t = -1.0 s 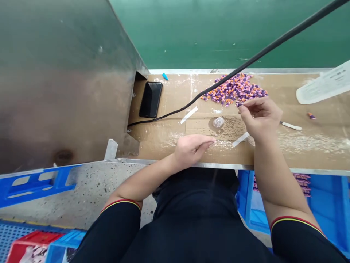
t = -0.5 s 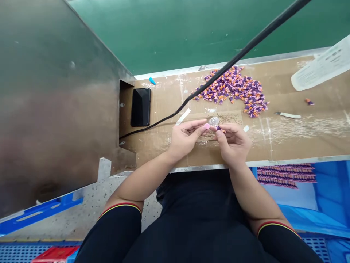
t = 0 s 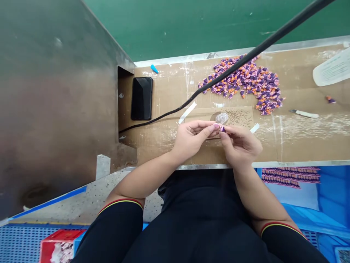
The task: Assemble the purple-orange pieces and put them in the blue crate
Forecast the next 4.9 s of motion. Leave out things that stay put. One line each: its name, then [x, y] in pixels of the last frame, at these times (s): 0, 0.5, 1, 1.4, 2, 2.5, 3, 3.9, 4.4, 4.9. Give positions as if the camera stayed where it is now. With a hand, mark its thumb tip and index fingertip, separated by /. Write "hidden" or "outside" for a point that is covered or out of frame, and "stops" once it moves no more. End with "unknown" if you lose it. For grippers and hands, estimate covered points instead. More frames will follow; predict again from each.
purple-orange piece: [223, 129] [220, 128] [219, 130] [222, 128] [266, 134] [261, 141] [322, 186] [304, 184] [304, 181] hidden
small pink piece: [217, 127] [217, 128] [217, 130] [220, 128] [263, 134] [259, 140] hidden hidden hidden hidden
left hand: [222, 126]/[218, 125] [222, 129]/[218, 127] [220, 132]/[221, 131] [219, 136]/[225, 128] [223, 142]/[229, 129] [218, 137]/[224, 128] [217, 138]/[226, 131] [217, 134]/[223, 130] [216, 135]/[221, 131] [219, 136]/[224, 132]
right hand: [220, 133]/[221, 128] [219, 131]/[217, 129] [218, 132]/[217, 130] [220, 131]/[221, 129] [267, 134]/[261, 137] [259, 143]/[257, 140] [319, 182]/[319, 189] [301, 182]/[302, 184] [304, 180]/[305, 179] [299, 175]/[300, 175]

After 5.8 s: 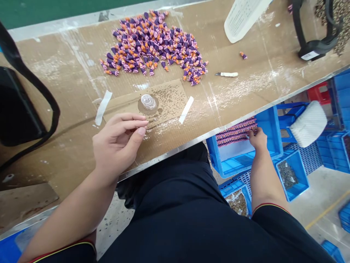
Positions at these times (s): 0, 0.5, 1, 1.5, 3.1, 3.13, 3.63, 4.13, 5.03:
right hand: [248, 131]/[250, 130] [245, 131]/[247, 131] [251, 130]/[253, 129] [254, 129]/[255, 130] [251, 135]/[251, 138] [250, 135]/[251, 138] [249, 134]/[249, 135] [247, 134]/[247, 136] unknown

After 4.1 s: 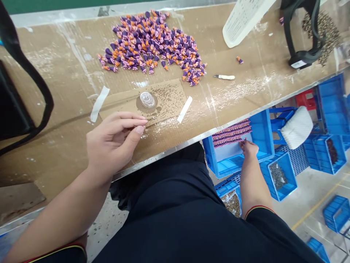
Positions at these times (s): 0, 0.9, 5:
left hand: [143, 127]/[148, 124] [145, 127]/[151, 124] [90, 205]/[76, 215]

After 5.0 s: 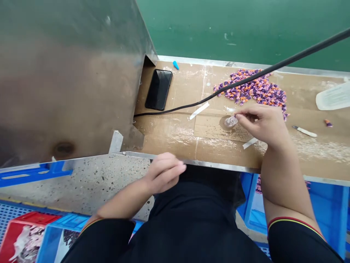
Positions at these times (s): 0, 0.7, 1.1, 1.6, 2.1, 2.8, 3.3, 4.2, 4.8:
purple-orange piece: [235, 116] [239, 101] [235, 105] [234, 108] [233, 108] [227, 109] [227, 110] [248, 109] [270, 152]
small pink piece: hidden [220, 113] [226, 111] [225, 107] [223, 107] [225, 108] [225, 110] [246, 108] [268, 151]
left hand: [180, 166]/[188, 167] [223, 114]/[226, 109] [231, 110]/[232, 109] [227, 111]/[231, 105] [226, 106]/[225, 108] [227, 105]/[226, 108] [226, 112]/[230, 109] [227, 113]/[229, 105] [227, 112]/[227, 112]
right hand: [237, 117]/[234, 118] [241, 102]/[236, 102] [237, 105]/[234, 103] [232, 109]/[232, 108] [232, 112]/[231, 106] [225, 114]/[224, 112] [224, 116]/[226, 113] [247, 113]/[245, 110] [272, 151]/[263, 147]

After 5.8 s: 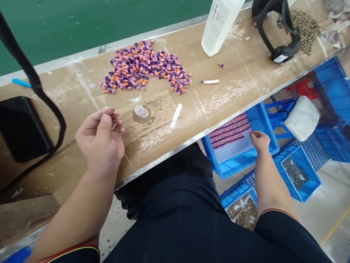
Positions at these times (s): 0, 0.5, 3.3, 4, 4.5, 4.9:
purple-orange piece: hidden hidden [138, 109] [137, 110] [137, 111] [112, 116]
small pink piece: hidden hidden hidden [125, 122] [113, 120] [103, 121]
left hand: [111, 108]/[110, 111] [111, 113]/[109, 112] outside [126, 123]/[131, 116] [107, 116]/[122, 120] [97, 119]/[112, 121]
right hand: [248, 133]/[248, 134] [244, 136]/[245, 137] [138, 108]/[138, 109] [136, 109]/[137, 111] [136, 110]/[136, 113] [117, 117]/[110, 120]

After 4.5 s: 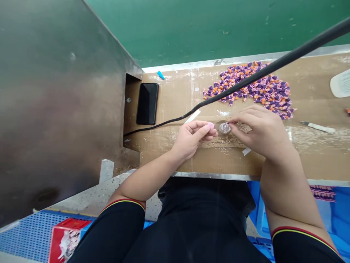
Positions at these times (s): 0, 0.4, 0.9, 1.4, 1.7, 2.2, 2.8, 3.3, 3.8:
purple-orange piece: [228, 125] [217, 126] [213, 128] [213, 130] [213, 129] [215, 127] [266, 155] outside [327, 206]
small pink piece: [211, 126] [210, 127] [210, 128] [211, 130] [211, 129] [212, 127] [264, 154] outside hidden
left hand: [215, 125]/[213, 127] [214, 127]/[211, 127] [213, 129]/[210, 128] [213, 133]/[211, 130] [213, 136]/[213, 130] [216, 136]/[216, 127] [217, 140]/[219, 135] [214, 137]/[213, 132] [212, 131]/[207, 123]
right hand: [229, 124]/[226, 126] [220, 128]/[215, 129] [214, 131]/[212, 132] [212, 133]/[210, 134] [212, 134]/[210, 133] [213, 128]/[212, 129] [275, 156]/[264, 153] [346, 181]/[346, 178] [319, 198]/[321, 203]

